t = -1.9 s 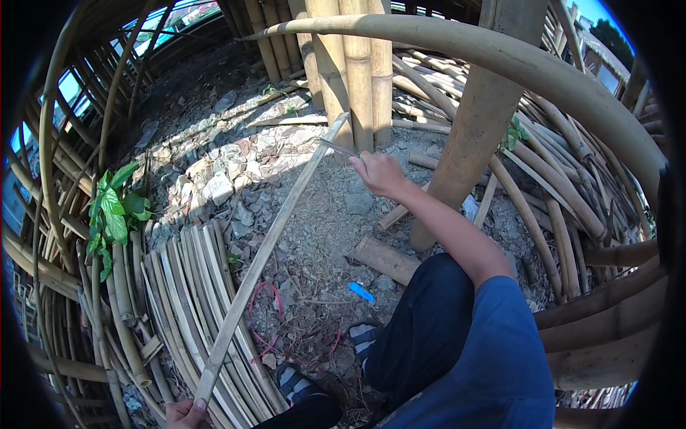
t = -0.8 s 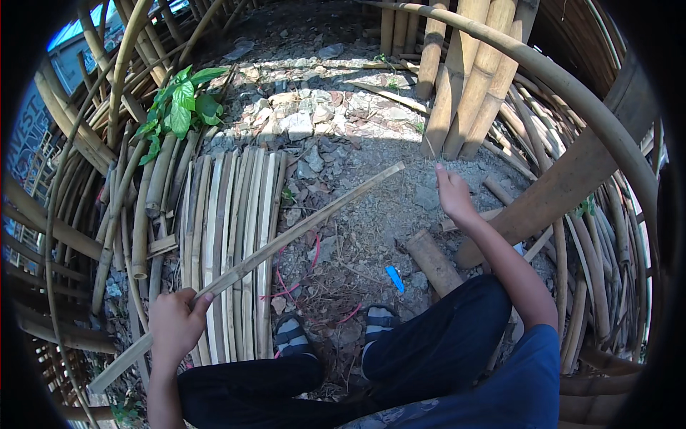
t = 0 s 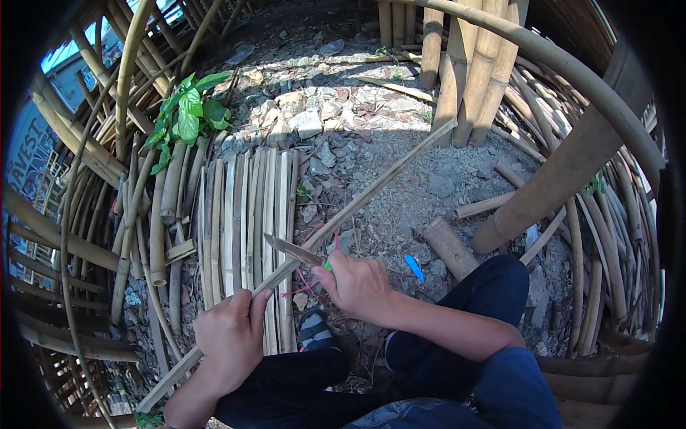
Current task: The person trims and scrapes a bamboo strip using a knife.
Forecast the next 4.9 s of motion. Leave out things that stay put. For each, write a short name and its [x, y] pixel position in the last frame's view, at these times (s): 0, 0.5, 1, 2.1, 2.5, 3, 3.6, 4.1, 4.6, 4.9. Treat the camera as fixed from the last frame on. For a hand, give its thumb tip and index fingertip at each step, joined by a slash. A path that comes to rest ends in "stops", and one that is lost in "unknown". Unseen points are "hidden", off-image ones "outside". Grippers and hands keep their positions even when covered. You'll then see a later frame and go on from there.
long flat bamboo strip: [289, 266] [286, 264] [283, 256] [288, 257] [286, 256] [291, 249] [291, 256] [288, 268] [296, 251] [296, 240]
green-handled knife: [319, 262] [327, 250] [336, 231] [338, 235] [343, 231] [352, 223] [324, 255] [333, 245] [345, 235] [403, 173]
left hand: [264, 294]/[247, 315] [256, 295]/[241, 317] [249, 292]/[235, 314] [249, 295]/[232, 320] [245, 294]/[226, 321] [241, 297]/[224, 323] [249, 298]/[230, 324] [251, 304]/[233, 326] [239, 305]/[224, 329] [227, 309]/[213, 337]
right hand: [319, 263]/[340, 268] [329, 252]/[345, 262] [337, 241]/[350, 254] [334, 245]/[350, 252] [334, 248]/[352, 254] [347, 227]/[367, 235] [323, 257]/[345, 260] [329, 251]/[346, 259] [339, 246]/[357, 254] [400, 180]/[406, 200]

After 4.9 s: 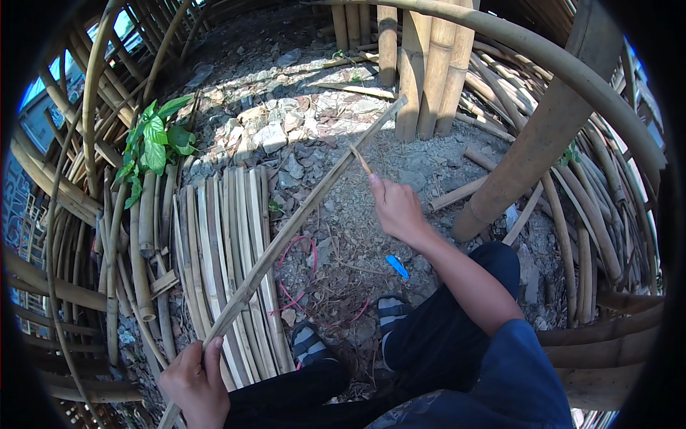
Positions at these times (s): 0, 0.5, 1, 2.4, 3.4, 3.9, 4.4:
long flat bamboo strip: [270, 257] [274, 264] [277, 258] [298, 238] [302, 241] [310, 257] [340, 287]
green-handled knife: [371, 173] [330, 216] [353, 191] [391, 156] [399, 161] [405, 171] [405, 238]
left hand: [213, 337]/[204, 366] [218, 338]/[208, 365] [215, 343]/[206, 365] [214, 341]/[207, 357] [211, 346]/[203, 358] [222, 345]/[213, 352] [223, 362]/[203, 377]
right hand: [369, 181]/[378, 200] [337, 222]/[354, 236] [349, 204]/[363, 219] [395, 156]/[408, 174] [407, 159]/[415, 175] [412, 170]/[427, 184] [407, 239]/[416, 249]

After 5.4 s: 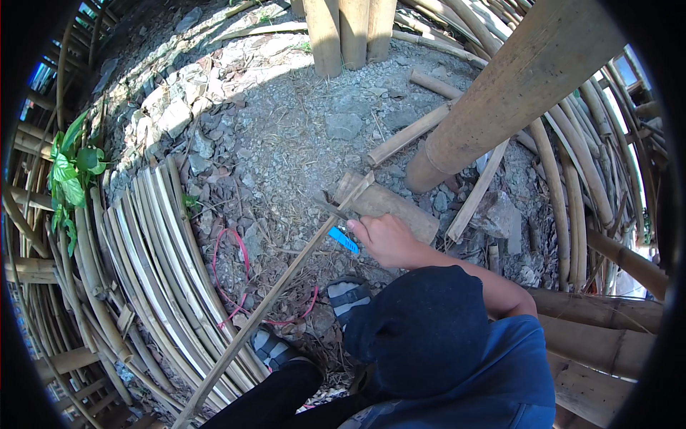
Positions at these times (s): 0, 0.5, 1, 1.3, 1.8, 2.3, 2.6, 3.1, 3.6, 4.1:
long flat bamboo strip: [266, 305] [262, 312] [260, 310] [260, 309] [258, 308] [254, 317] [255, 319] [252, 322] [249, 328] [245, 332]
green-handled knife: [348, 219] [367, 204] [353, 217] [353, 212] [348, 210] [332, 225] [345, 214] [334, 223] [314, 249] [301, 264]
right hand: [354, 219]/[370, 232] [365, 211]/[379, 226] [352, 228]/[364, 240] [347, 226]/[357, 238] [343, 226]/[353, 238] [330, 242]/[341, 246] [338, 227]/[350, 238] [332, 238]/[345, 248] [324, 248]/[341, 261] [311, 256]/[331, 271]

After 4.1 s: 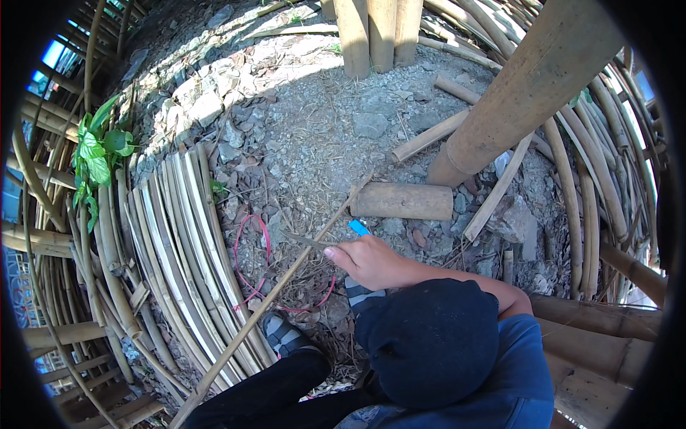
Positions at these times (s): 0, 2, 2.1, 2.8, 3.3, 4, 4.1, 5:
long flat bamboo strip: [265, 305] [253, 324] [253, 324] [252, 312] [252, 300] [253, 308] [252, 307] [242, 306]
green-handled knife: [325, 248] [337, 228] [341, 226] [331, 242] [350, 200] [361, 195] [362, 193] [338, 133]
left hand: outside/[160, 427] [206, 402]/[184, 402] [206, 404]/[185, 403] [200, 399]/[182, 394] [191, 393]/[176, 387] [198, 401]/[181, 399] [196, 399]/[181, 399] outside
right hand: [335, 240]/[352, 258] [340, 243]/[360, 253] [344, 238]/[363, 248] [338, 241]/[352, 250] [355, 206]/[370, 223] [363, 198]/[376, 213] [363, 190]/[377, 205] [337, 137]/[362, 153]

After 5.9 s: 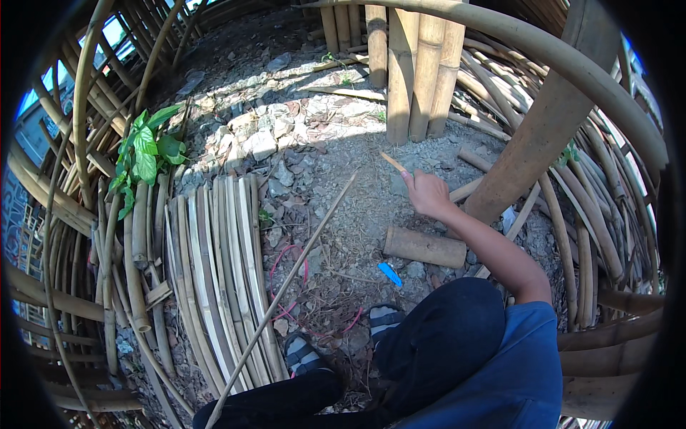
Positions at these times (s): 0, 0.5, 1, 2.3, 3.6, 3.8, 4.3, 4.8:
long flat bamboo strip: [272, 307] [257, 300] [239, 310] [257, 300] [261, 294] [265, 298] [263, 295] [263, 293]
green-handled knife: [403, 171] [412, 174] [440, 193] [442, 232] [489, 221] [459, 259] [488, 222] [496, 211]
left hand: outside [194, 368]/[181, 378] [201, 337]/[186, 354] [198, 341]/[185, 359] [194, 345]/[179, 363] stops
right hand: [405, 172]/[417, 184] [404, 190]/[421, 184] [441, 190]/[431, 195] [453, 228]/[454, 233] [500, 215]/[496, 216] [465, 244]/[465, 248] [496, 217]/[490, 221] [502, 208]/[495, 206]

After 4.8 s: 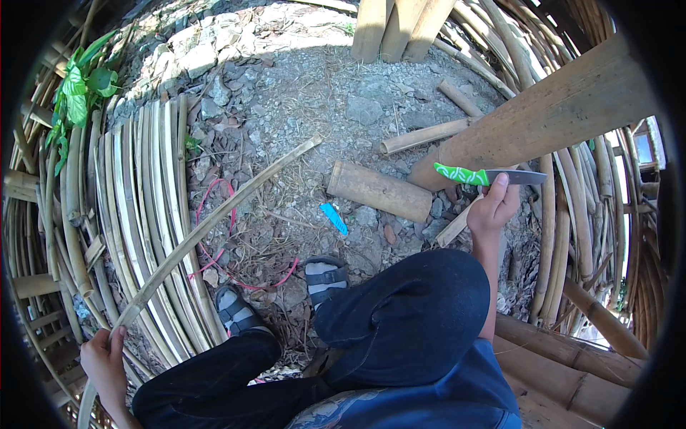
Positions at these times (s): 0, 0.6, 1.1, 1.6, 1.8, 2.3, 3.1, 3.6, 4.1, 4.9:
long flat bamboo strip: [180, 252] [181, 253] [181, 251] [192, 242] [174, 262] [119, 323] [72, 43] [171, 66] [98, 143] [75, 135]
green-handled knife: [487, 177] [446, 186] [467, 193] [487, 187] [498, 187] [339, 175] [231, 142] [219, 123] [292, 117] [301, 87]
left hand: [116, 327]/[109, 352] [117, 326]/[111, 351] [115, 333]/[110, 358] [119, 327]/[111, 347] [120, 334]/[114, 352] [119, 343]/[105, 349] [57, 241]/[42, 213] [211, 216]/[238, 213] [117, 187]/[142, 182] [87, 193]/[103, 192]
right hand: [496, 177]/[487, 170] [467, 174]/[463, 175] [477, 193]/[471, 196] [513, 180]/[493, 193] [528, 180]/[504, 188] [276, 196]/[271, 171] [191, 186]/[205, 165] [162, 150]/[185, 146] [266, 103]/[260, 122] [293, 64]/[287, 97]

